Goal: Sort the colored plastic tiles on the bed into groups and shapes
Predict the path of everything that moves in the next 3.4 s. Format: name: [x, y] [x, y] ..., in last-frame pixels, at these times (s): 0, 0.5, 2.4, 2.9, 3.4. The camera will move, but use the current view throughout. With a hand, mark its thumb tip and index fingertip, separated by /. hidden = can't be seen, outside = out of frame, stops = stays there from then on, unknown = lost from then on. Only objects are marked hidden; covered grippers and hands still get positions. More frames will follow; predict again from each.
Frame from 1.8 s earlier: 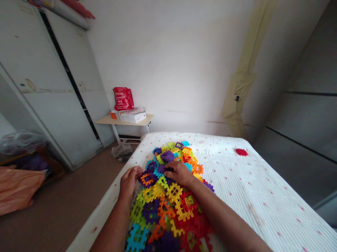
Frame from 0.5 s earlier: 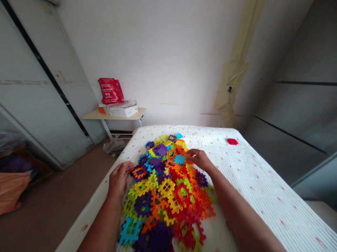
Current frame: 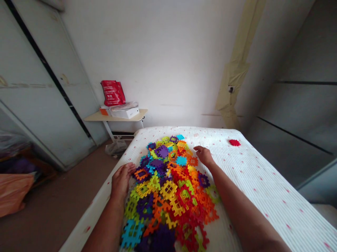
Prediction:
lime green open-center tile: hidden hidden [230, 159] [241, 151] [238, 150]
right hand: [199, 152]/[193, 149] [183, 149]/[186, 144] [227, 161]/[235, 160] [241, 155]/[244, 152] [238, 153]/[242, 151]

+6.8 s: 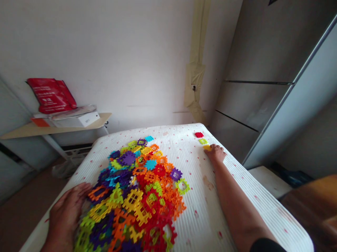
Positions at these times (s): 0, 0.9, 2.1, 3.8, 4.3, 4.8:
yellow plastic tile: [147, 150] [147, 150] [164, 150] [208, 147] stops
right hand: [206, 150]/[211, 147] [197, 146]/[197, 141] [168, 148]/[165, 145] [207, 150]/[209, 144] [211, 145]/[214, 143] [213, 147]/[214, 144]

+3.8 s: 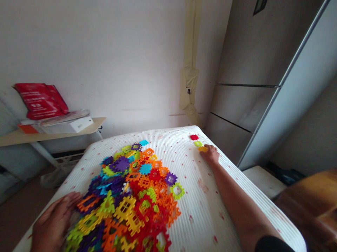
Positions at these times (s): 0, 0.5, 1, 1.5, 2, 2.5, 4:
solid yellow plastic tile: hidden hidden hidden [148, 150] [159, 172] [159, 172] [205, 148]
right hand: [203, 152]/[205, 146] [206, 147]/[209, 145] [209, 149]/[209, 146] [209, 149]/[209, 146] [209, 150]/[208, 147] [183, 157]/[182, 154] [205, 150]/[207, 145]

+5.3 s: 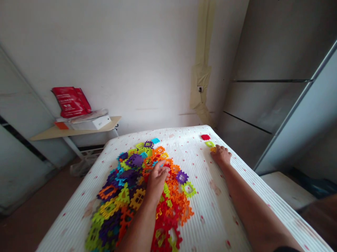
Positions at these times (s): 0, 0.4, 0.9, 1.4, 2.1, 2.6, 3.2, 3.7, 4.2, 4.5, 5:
solid lime green tile: hidden hidden hidden hidden hidden hidden hidden [152, 157] [165, 166] [165, 174] [165, 175]
left hand: [168, 168]/[166, 162] [168, 168]/[168, 164] [153, 144]/[156, 142] [152, 153]/[155, 150] [150, 157]/[153, 155] [155, 161]/[154, 157] [153, 165]/[155, 160] [150, 153]/[152, 152] [156, 170]/[159, 167] [155, 177]/[160, 175] [156, 176]/[162, 175]
right hand: [213, 152]/[216, 148] [213, 152]/[215, 148] [215, 148]/[220, 145] [216, 148]/[221, 145] [217, 147]/[221, 145] [218, 147]/[220, 146] [217, 147]/[219, 146] [217, 147]/[219, 146] [219, 147]/[220, 146] [218, 147]/[220, 146] [215, 146]/[215, 145]

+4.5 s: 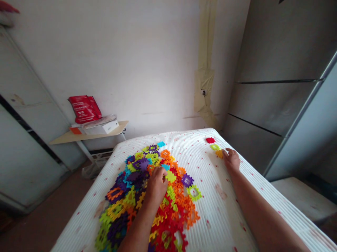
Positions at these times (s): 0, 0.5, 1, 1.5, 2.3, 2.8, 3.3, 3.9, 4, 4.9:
solid lime green tile: [170, 176] [170, 177] [170, 176] [173, 171] [167, 173] [171, 173] [199, 147] [213, 145] [213, 145] [215, 147]
left hand: [161, 179]/[166, 177] [162, 178]/[167, 178] [162, 177]/[167, 177] [163, 175]/[167, 172] [164, 174]/[163, 170] [166, 175]/[164, 174] [169, 176]/[169, 177] [168, 176]/[168, 177] stops
right hand: [224, 150]/[225, 149] [220, 149]/[220, 148] [171, 182]/[174, 176] [179, 179]/[174, 165] [172, 180]/[172, 168] [168, 182]/[170, 169] [197, 150]/[200, 144] [212, 146]/[216, 143] [212, 147]/[216, 144] [194, 168]/[193, 167]

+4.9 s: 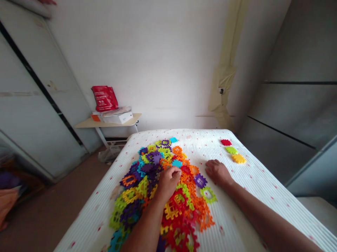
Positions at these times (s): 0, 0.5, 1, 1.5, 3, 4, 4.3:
lime green lattice tile: hidden hidden hidden hidden [190, 175] [202, 162] [209, 162]
left hand: [179, 173]/[182, 175] [170, 155]/[171, 155] [165, 149]/[167, 145] [168, 155]/[168, 149] [186, 173]/[182, 166] [182, 167]/[179, 161] [183, 168]/[181, 163]
right hand: [207, 169]/[205, 167] [206, 167]/[206, 168] [207, 167]/[207, 169] [207, 167]/[206, 168] [205, 169]/[204, 164] [201, 169]/[202, 158] [209, 167]/[210, 158]

